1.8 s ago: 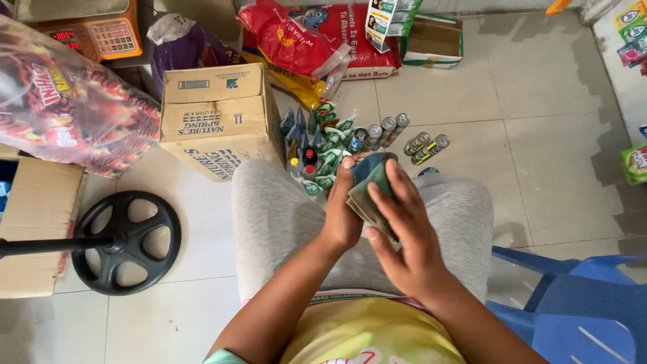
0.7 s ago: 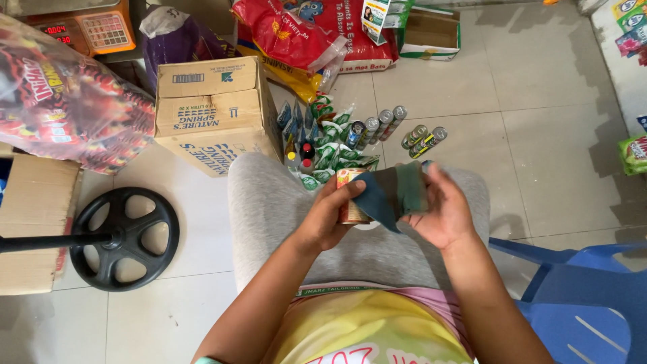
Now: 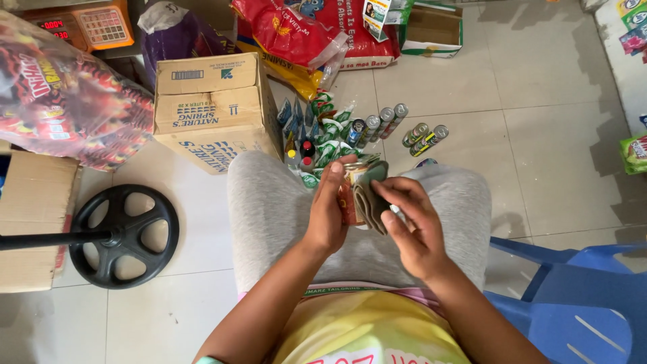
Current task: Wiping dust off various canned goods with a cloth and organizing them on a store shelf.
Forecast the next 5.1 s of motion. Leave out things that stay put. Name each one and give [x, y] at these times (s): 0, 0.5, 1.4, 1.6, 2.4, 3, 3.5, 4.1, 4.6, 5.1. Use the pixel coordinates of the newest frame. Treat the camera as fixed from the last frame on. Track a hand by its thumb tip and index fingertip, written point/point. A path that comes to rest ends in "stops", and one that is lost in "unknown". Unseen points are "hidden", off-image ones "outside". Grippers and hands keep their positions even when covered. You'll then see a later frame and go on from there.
red corned beef can: [353, 196] [382, 199] [373, 185] [401, 208] [460, 232] [434, 236] [428, 235] [430, 220] [424, 215] [430, 207]
dark green cloth: [372, 196] [409, 180] [388, 227] [427, 188] [481, 254] [465, 255] [464, 232] [447, 255] [445, 261] [448, 260]
left hand: [333, 166]/[355, 157] [377, 179]/[379, 163] [344, 154]/[376, 151] [382, 171]/[411, 178] [458, 191]/[482, 205] [426, 200]/[453, 205] [422, 197]/[444, 209] [421, 186]/[449, 195] [413, 177]/[437, 187] [424, 173]/[451, 174]
right hand: [382, 218]/[378, 187] [398, 190]/[409, 163] [379, 227]/[375, 209] [412, 186]/[421, 168] [473, 253]/[482, 232] [452, 245]/[476, 227] [454, 227]/[471, 197] [438, 249]/[454, 226] [432, 251]/[447, 232] [433, 253]/[453, 229]

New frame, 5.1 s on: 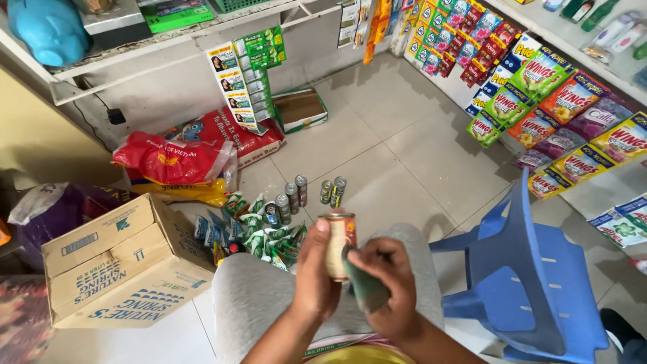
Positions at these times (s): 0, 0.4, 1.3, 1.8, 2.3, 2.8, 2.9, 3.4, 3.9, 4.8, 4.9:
red corned beef can: [339, 246] [351, 260] [350, 244] [345, 243] [342, 245] [340, 247] [349, 253] [341, 245] [345, 255] [321, 247] [322, 248]
dark green cloth: [366, 281] [375, 256] [377, 240] [374, 245] [372, 254] [369, 270] [377, 257] [375, 263] [371, 256] [345, 296] [347, 294]
left hand: [317, 222]/[342, 213] [330, 238]/[352, 232] [330, 224]/[355, 219] [320, 226]/[339, 203] [321, 230]/[349, 218] [329, 241]/[346, 222] [344, 243]/[357, 223] [328, 244]/[343, 220] [319, 242]/[345, 225] [307, 230]/[326, 223] [306, 232]/[328, 229]
right hand: [356, 281]/[353, 255] [366, 254]/[365, 230] [363, 235]/[366, 215] [358, 240]/[362, 218] [352, 247]/[359, 227] [349, 269]/[357, 247] [363, 251]/[366, 231] [355, 258]/[362, 237] [353, 255]/[358, 234] [329, 292]/[329, 277] [332, 294]/[330, 276]

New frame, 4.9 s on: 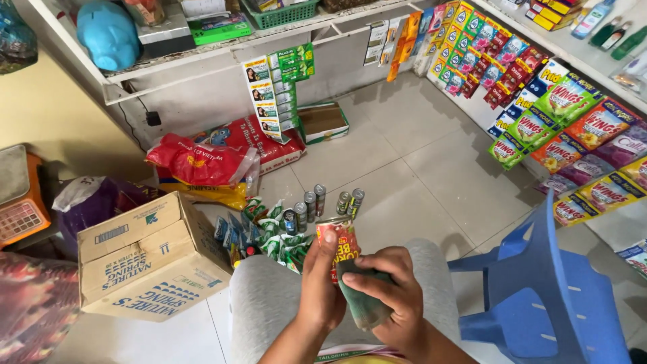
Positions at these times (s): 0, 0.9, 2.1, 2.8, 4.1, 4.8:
red corned beef can: [339, 251] [324, 230] [313, 191] [397, 268] [382, 261] [388, 256]
dark green cloth: [363, 295] [356, 236] [343, 196] [436, 268] [401, 312] [420, 268]
left hand: [324, 235]/[345, 233] [340, 227]/[347, 212] [330, 190]/[324, 167] [375, 251]/[393, 227] [366, 255]/[380, 236] [383, 252]/[389, 228]
right hand: [347, 295]/[348, 276] [465, 274]/[452, 263] [432, 246]/[428, 245] [419, 271]/[432, 244] [405, 309]/[408, 292] [419, 264]/[424, 241]

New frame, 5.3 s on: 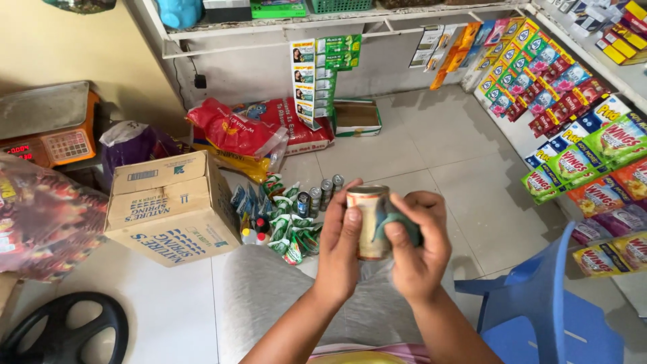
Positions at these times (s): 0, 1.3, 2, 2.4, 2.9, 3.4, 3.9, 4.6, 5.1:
red corned beef can: [368, 222] [359, 215] [370, 232] [354, 228] [353, 227] [352, 230] [392, 232] [504, 282] [517, 288]
dark green cloth: [394, 224] [375, 257] [396, 236] [374, 259] [369, 263] [365, 267] [413, 263] [536, 309] [557, 310]
left hand: [352, 208]/[361, 184] [348, 204]/[354, 188] [351, 212]/[380, 208] [340, 210]/[358, 192] [334, 206]/[355, 195] [330, 208]/[354, 194] [373, 208]/[399, 200] [501, 246]/[522, 248] [515, 246]/[539, 253]
right hand: [389, 227]/[395, 199] [376, 259]/[381, 237] [393, 234]/[399, 210] [369, 259]/[373, 237] [366, 266]/[369, 242] [358, 267]/[365, 244] [408, 261]/[417, 240] [530, 308]/[549, 288] [541, 306]/[568, 289]

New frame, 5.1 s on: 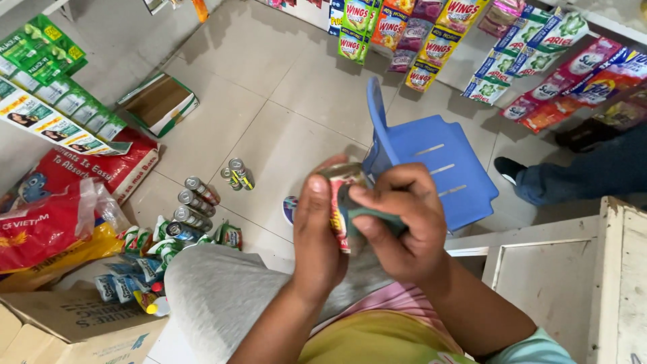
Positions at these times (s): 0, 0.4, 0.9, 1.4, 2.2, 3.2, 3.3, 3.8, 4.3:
red corned beef can: [343, 207] [341, 205] [302, 228] [232, 265] [230, 287] [242, 283] [248, 282] [250, 274] [243, 267]
dark green cloth: [366, 215] [365, 222] [317, 226] [305, 217] [265, 275] [276, 297] [274, 268] [268, 262] [267, 259]
left hand: [311, 179]/[343, 159] [320, 185]/[340, 162] [259, 204]/[303, 178] [196, 272]/[229, 224] [259, 286]/[212, 264] [267, 282]/[233, 262] [271, 277]/[238, 261] [273, 270]/[242, 252] [271, 274]/[236, 242]
right hand: [356, 220]/[361, 192] [356, 227]/[357, 198] [310, 228]/[304, 203] [303, 217]/[291, 203] [253, 281]/[236, 269] [267, 303]/[252, 291] [266, 271]/[250, 264] [261, 264]/[248, 255] [259, 264]/[247, 252]

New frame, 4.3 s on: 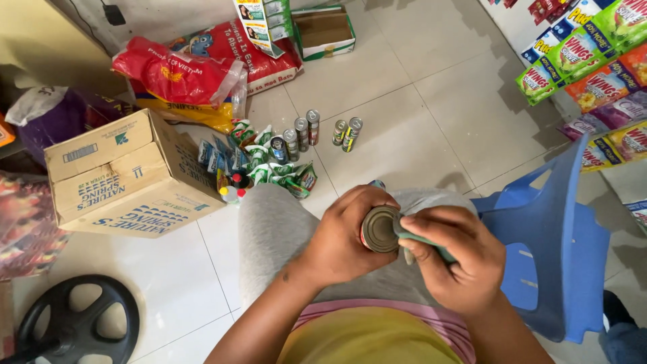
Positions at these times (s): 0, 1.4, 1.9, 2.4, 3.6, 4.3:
red corned beef can: [378, 229] outside outside outside outside outside
dark green cloth: [419, 241] outside outside outside outside outside
left hand: [394, 250]/[392, 204] outside outside outside outside outside
right hand: [403, 238]/[409, 223] outside outside outside outside outside

